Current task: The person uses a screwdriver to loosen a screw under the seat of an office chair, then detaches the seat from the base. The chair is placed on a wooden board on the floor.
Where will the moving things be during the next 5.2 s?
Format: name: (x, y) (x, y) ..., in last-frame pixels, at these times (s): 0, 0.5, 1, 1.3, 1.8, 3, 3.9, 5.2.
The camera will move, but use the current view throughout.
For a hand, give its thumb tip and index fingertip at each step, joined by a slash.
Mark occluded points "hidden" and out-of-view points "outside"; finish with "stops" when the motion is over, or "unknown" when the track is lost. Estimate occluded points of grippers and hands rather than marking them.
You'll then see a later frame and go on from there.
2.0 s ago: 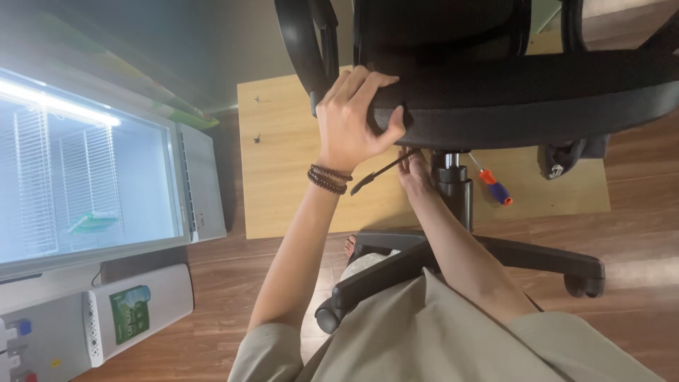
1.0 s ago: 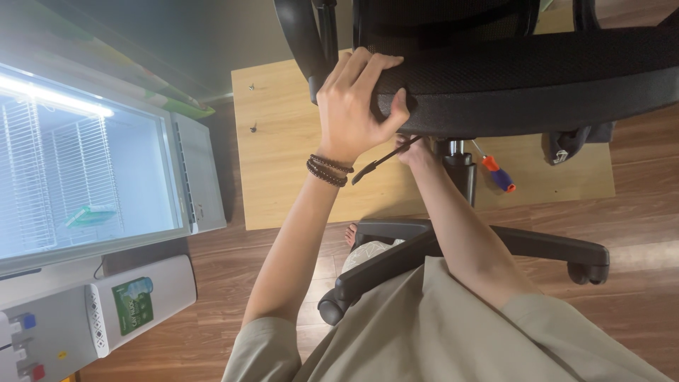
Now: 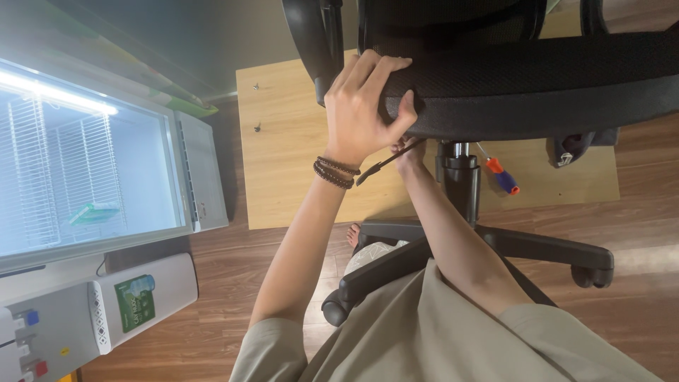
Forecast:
orange and blue screwdriver: (499, 172) (499, 172) (499, 172) (499, 172) (488, 177) (419, 185) (418, 179) (421, 174)
left hand: (408, 93)/(402, 66) (407, 91)/(402, 64) (410, 92)/(409, 65) (408, 98)/(406, 69) (352, 100)/(321, 62) (403, 204)/(392, 196) (402, 219)/(414, 203) (414, 196)/(409, 189)
right hand: (418, 109)/(399, 107) (413, 95)/(395, 90) (400, 160)/(394, 162) (465, 190)/(463, 200) (476, 181)/(485, 174) (403, 181)/(402, 183) (403, 180)/(403, 180) (402, 177)/(417, 174)

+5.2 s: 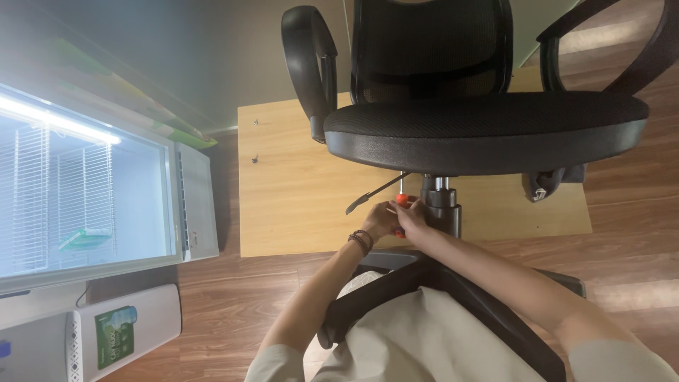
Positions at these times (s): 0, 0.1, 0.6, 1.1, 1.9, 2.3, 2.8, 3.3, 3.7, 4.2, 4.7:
right hand: (393, 200)/(408, 196) (393, 200)/(408, 199) (397, 197)/(397, 199) (393, 195)/(408, 193) (394, 199)/(412, 191) (399, 194)/(402, 191) (399, 195)/(407, 185) (403, 189)/(400, 184) (400, 192)/(403, 188) (403, 189)/(406, 187) (402, 192)/(410, 189)

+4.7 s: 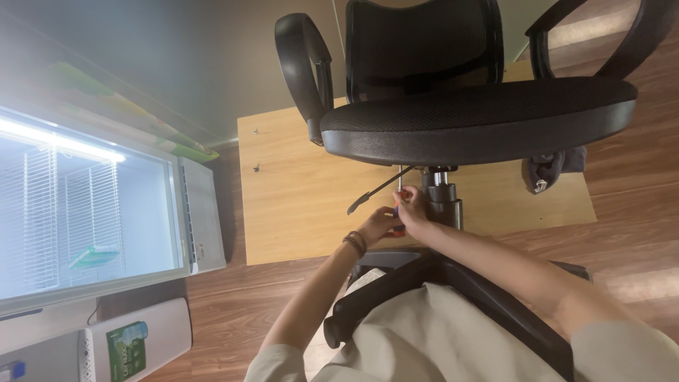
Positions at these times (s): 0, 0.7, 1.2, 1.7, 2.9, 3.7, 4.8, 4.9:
left hand: (403, 219)/(400, 215) (401, 219)/(401, 215) (403, 218)/(406, 214) (389, 212)/(400, 217) (403, 220)/(409, 219) (397, 221)/(399, 220) (388, 211)/(399, 215) (390, 213)/(398, 216)

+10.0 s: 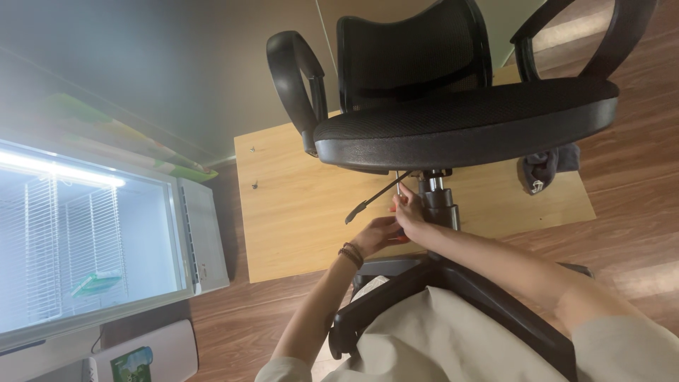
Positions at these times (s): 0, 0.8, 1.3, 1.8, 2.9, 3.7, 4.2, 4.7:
orange and blue screwdriver: (397, 205) (396, 207) (396, 209) (403, 209) (399, 206) (399, 226) stops
left hand: (400, 221)/(408, 221) (394, 216)/(403, 223) (405, 222)/(403, 219) (404, 222)/(409, 219) (402, 226)/(405, 217) (401, 239)/(408, 228) (402, 234)/(411, 232) (405, 235)/(413, 229)
right hand: (396, 197)/(402, 182) (394, 199)/(400, 185) (390, 198)/(398, 186) (399, 196)/(403, 186) (393, 201)/(399, 194) (397, 218)/(398, 206) stops

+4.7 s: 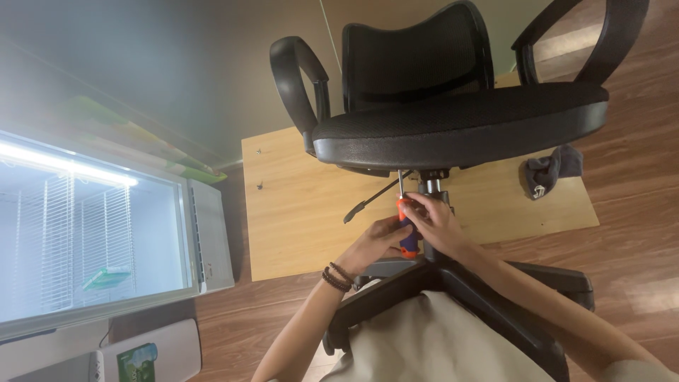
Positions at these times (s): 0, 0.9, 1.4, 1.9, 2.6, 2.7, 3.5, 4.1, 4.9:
orange and blue screwdriver: (405, 216) (407, 216) (413, 215) (412, 211) (408, 208) (408, 207) (409, 204) (420, 206) (428, 217)
small dark screw: (259, 186) (259, 186) (259, 186) (259, 186) (259, 186) (259, 186) (259, 186) (259, 186) (245, 167)
left hand: (408, 228)/(416, 223) (410, 233)/(416, 227) (416, 229)/(419, 223) (413, 229)/(418, 220) (424, 226)/(400, 221) (424, 225)/(400, 219) (415, 218)/(409, 216) (388, 218)/(385, 217) (260, 178)/(259, 170)
right hand: (403, 208)/(401, 199) (409, 208)/(404, 194) (412, 202)/(403, 194) (417, 196)/(402, 189) (407, 196)/(399, 190) (411, 194)/(400, 188) (405, 196)/(399, 183) (411, 193)/(406, 186) (421, 196)/(419, 194)

